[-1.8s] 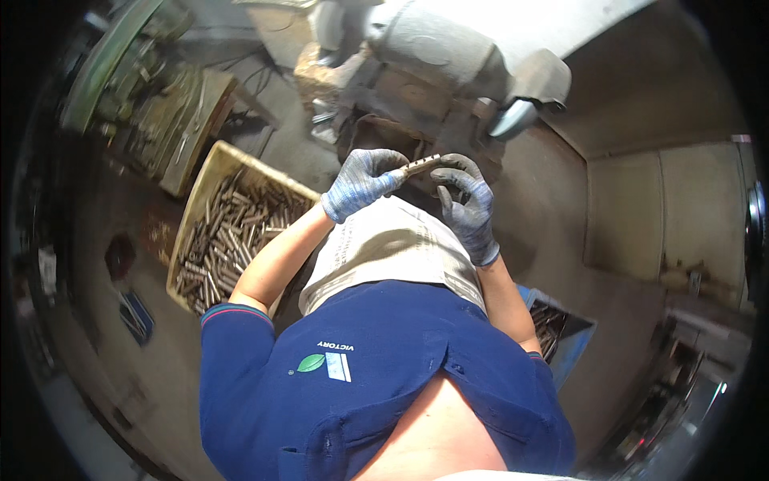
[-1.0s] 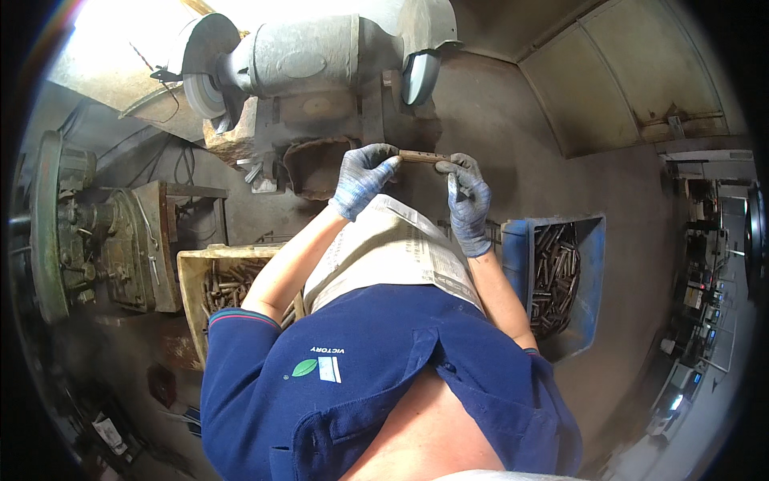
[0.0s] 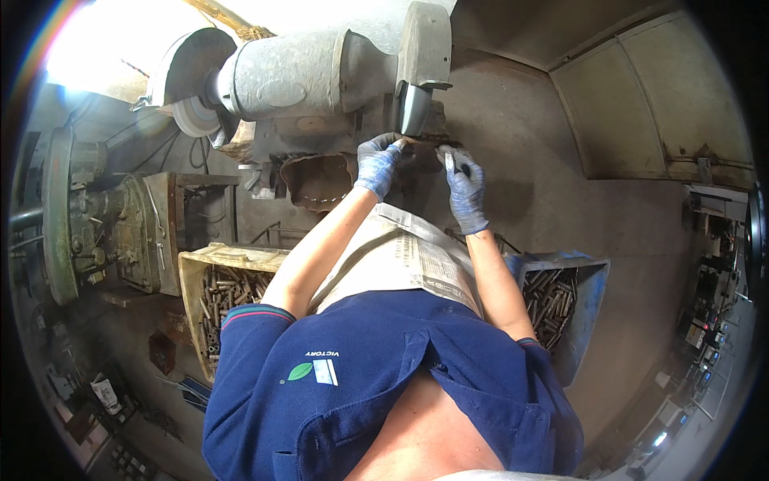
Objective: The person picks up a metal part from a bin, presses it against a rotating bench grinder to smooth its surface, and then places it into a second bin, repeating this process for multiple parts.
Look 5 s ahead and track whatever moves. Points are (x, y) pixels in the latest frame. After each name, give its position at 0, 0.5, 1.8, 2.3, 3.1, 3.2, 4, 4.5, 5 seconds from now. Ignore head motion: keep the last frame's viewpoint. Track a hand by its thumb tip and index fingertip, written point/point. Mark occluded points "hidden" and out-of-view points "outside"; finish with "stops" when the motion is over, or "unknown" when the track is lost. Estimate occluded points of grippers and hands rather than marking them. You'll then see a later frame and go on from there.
cylindrical metal tube with holes: (422, 142) (388, 137) (392, 144) (402, 167) (414, 145) (418, 143) (409, 139) (399, 136) (403, 152)
left hand: (405, 141)/(408, 140) (372, 136)/(375, 135) (367, 146)/(371, 143) (370, 159)/(377, 162) (395, 146)/(397, 147) (400, 141)/(403, 142) (393, 135)/(394, 138) (383, 133)/(384, 134) (375, 153)/(378, 146)
right hand: (446, 157)/(441, 150) (415, 150)/(410, 147) (416, 171)/(412, 155) (419, 212)/(424, 182) (435, 165)/(435, 155) (442, 160)/(440, 153) (433, 152)/(427, 150) (423, 148)/(418, 146) (420, 183)/(422, 164)

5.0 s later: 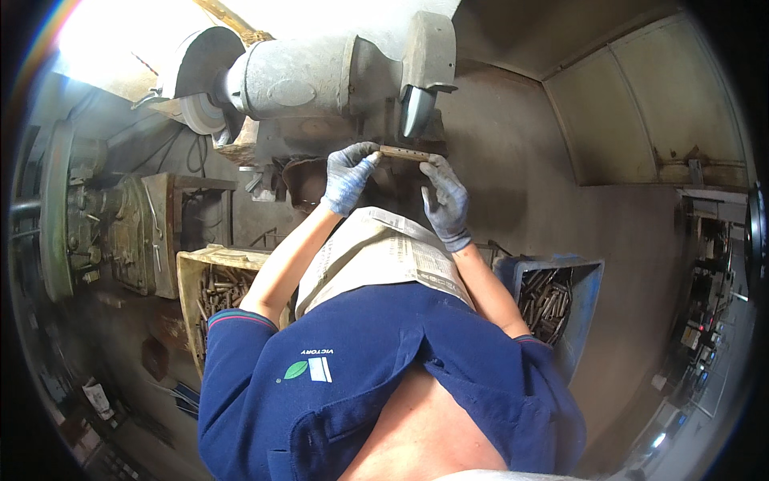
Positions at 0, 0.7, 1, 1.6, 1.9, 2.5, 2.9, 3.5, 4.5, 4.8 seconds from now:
cylindrical metal tube with holes: (405, 154) (510, 241) (547, 290) hidden hidden hidden hidden hidden hidden hidden
cylindrical metal tube with holes: hidden hidden hidden hidden hidden hidden (234, 280) (360, 200) (424, 145) (402, 142)
left hand: (378, 154)/(380, 148) (379, 183)/(384, 178) (351, 180)/(354, 179) (222, 246)/(223, 242) (219, 324)/(218, 320) (241, 312)/(239, 315) (223, 278)/(235, 275) (352, 196)/(356, 195) (408, 142)/(411, 142) (387, 139)/(390, 139)
right hand: (422, 183)/(423, 165) (503, 267)/(515, 260) (533, 292)/(543, 291) (398, 220)/(395, 215) (366, 215)/(365, 212) (363, 220)/(361, 218) (336, 236)/(325, 228) (379, 212)/(373, 202) (447, 163)/(443, 153) (424, 158)/(421, 152)

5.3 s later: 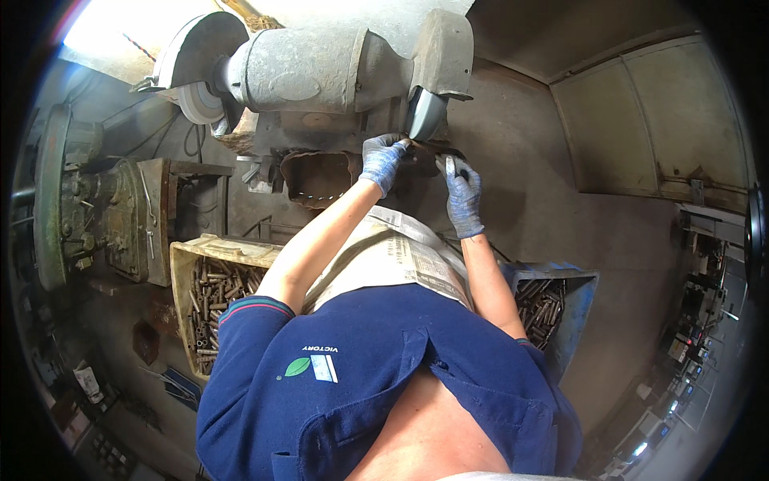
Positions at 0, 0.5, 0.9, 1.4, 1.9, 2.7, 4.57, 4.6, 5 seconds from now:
cylindrical metal tube with holes: (424, 147) (393, 137) (400, 168) (414, 162) (420, 153) (406, 140) (428, 175) (429, 175) (525, 299)
left hand: (409, 140)/(412, 141) (374, 132)/(377, 132) (369, 156)/(374, 160) (388, 159)/(389, 157) (396, 150)/(399, 148) (390, 137)/(393, 137) (377, 165)/(379, 158) (367, 160)/(370, 154) (311, 167)/(313, 165)
right hand: (446, 162)/(441, 157) (416, 154)/(411, 145) (414, 210)/(421, 183) (436, 191)/(432, 173) (436, 177)/(436, 166) (429, 156)/(425, 150) (441, 212)/(447, 192) (442, 211)/(449, 193) (514, 308)/(522, 303)

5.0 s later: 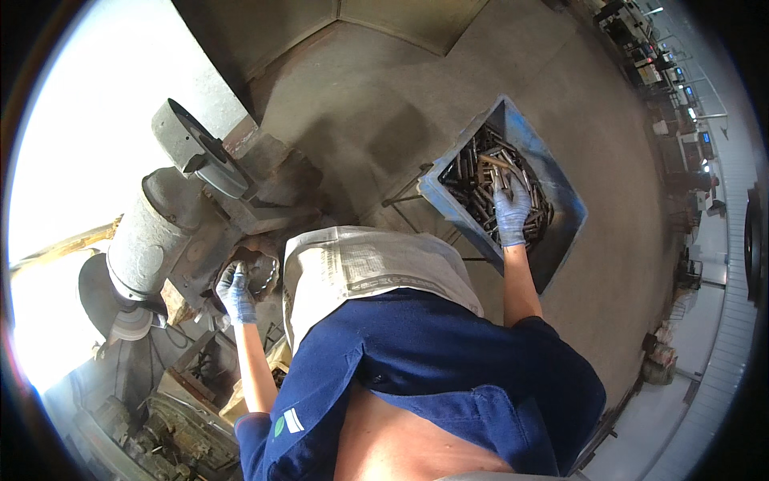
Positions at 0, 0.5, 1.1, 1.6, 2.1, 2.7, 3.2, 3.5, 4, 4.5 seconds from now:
cylindrical metal tube with holes: hidden hidden hidden hidden (256, 372) (273, 276) (286, 260) (287, 246) (280, 194) (275, 165)
left hand: (240, 265)/(240, 262) (238, 330)/(238, 325) (323, 425)/(319, 424) (340, 416)/(337, 415) (270, 392)/(257, 385) (261, 264)/(259, 248) (275, 241)/(283, 227) (269, 228)/(278, 217) (271, 213)/(267, 207) (259, 183)/(261, 179)
right hand: (495, 178)/(497, 167) (340, 193)/(332, 193) (305, 217)/(305, 218) (310, 210)/(309, 212) (276, 276)/(261, 281) (296, 294)/(276, 290) (300, 254)/(292, 243) (296, 222)/(292, 227) (306, 159)/(299, 176) (302, 166)/(292, 156)

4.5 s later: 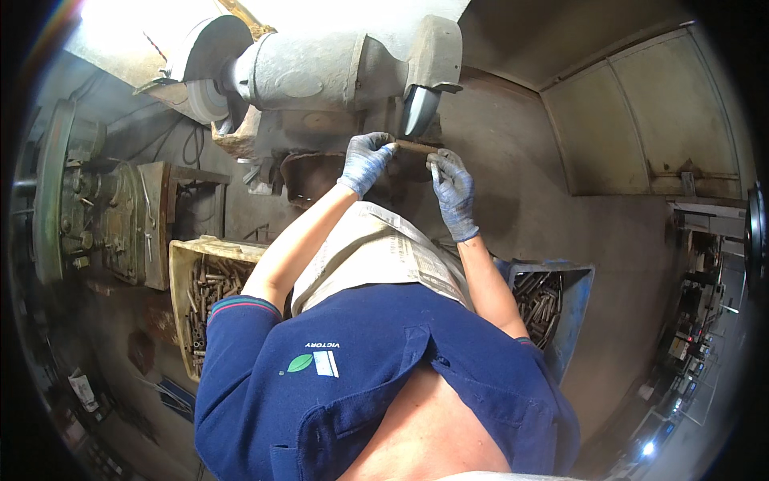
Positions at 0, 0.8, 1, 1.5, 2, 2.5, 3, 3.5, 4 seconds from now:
cylindrical metal tube with holes: (416, 147) (397, 138) (402, 139) (399, 138) (393, 149) (409, 148) (421, 145) (394, 138) (417, 143)
left hand: (394, 144)/(397, 143) (383, 136)/(386, 136) (388, 136)/(391, 137) (383, 135)/(385, 134) (366, 144)/(370, 145) (388, 146)/(389, 145) (406, 144)/(409, 143) (378, 137)/(380, 136) (400, 137)/(401, 140)
right hand: (429, 168)/(431, 155) (418, 153)/(415, 147) (422, 151)/(418, 148) (419, 149)/(414, 148) (407, 188)/(414, 162) (426, 172)/(426, 160) (442, 161)/(440, 154) (416, 152)/(412, 147) (438, 154)/(432, 154)

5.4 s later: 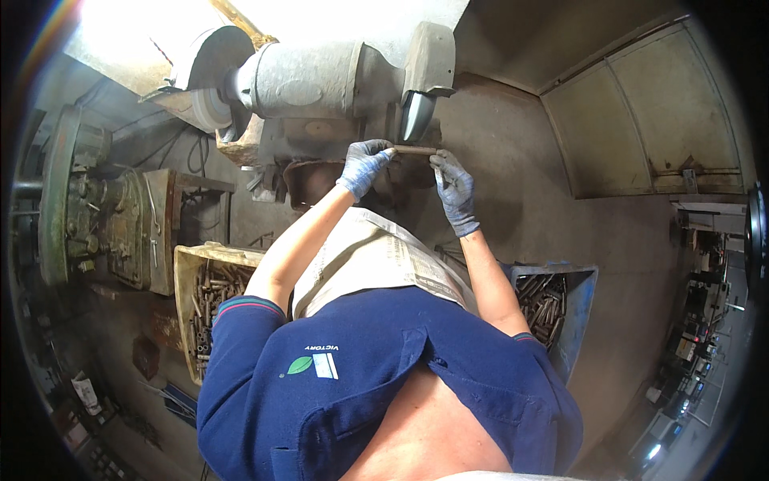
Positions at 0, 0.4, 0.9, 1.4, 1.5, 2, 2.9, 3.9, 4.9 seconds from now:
cylindrical metal tube with holes: (415, 150) (463, 173) (503, 252) hidden hidden hidden hidden hidden hidden
cylindrical metal tube with holes: hidden hidden hidden hidden hidden hidden (227, 286) (349, 188) (405, 172)
left hand: (396, 151)/(397, 149) (431, 187)/(434, 179) (433, 229)/(439, 223) (355, 220)/(356, 210) (345, 220)/(345, 210) (224, 298)/(224, 295) (221, 293)/(219, 289) (349, 203)/(343, 186) (377, 168)/(380, 165)
right hand: (434, 171)/(433, 158) (512, 197)/(486, 174) (544, 274)/(519, 253) (540, 293)/(529, 284) (497, 261)/(488, 253) (423, 210)/(420, 211) (418, 224)/(415, 223) (376, 189)/(354, 181) (429, 188)/(421, 180)

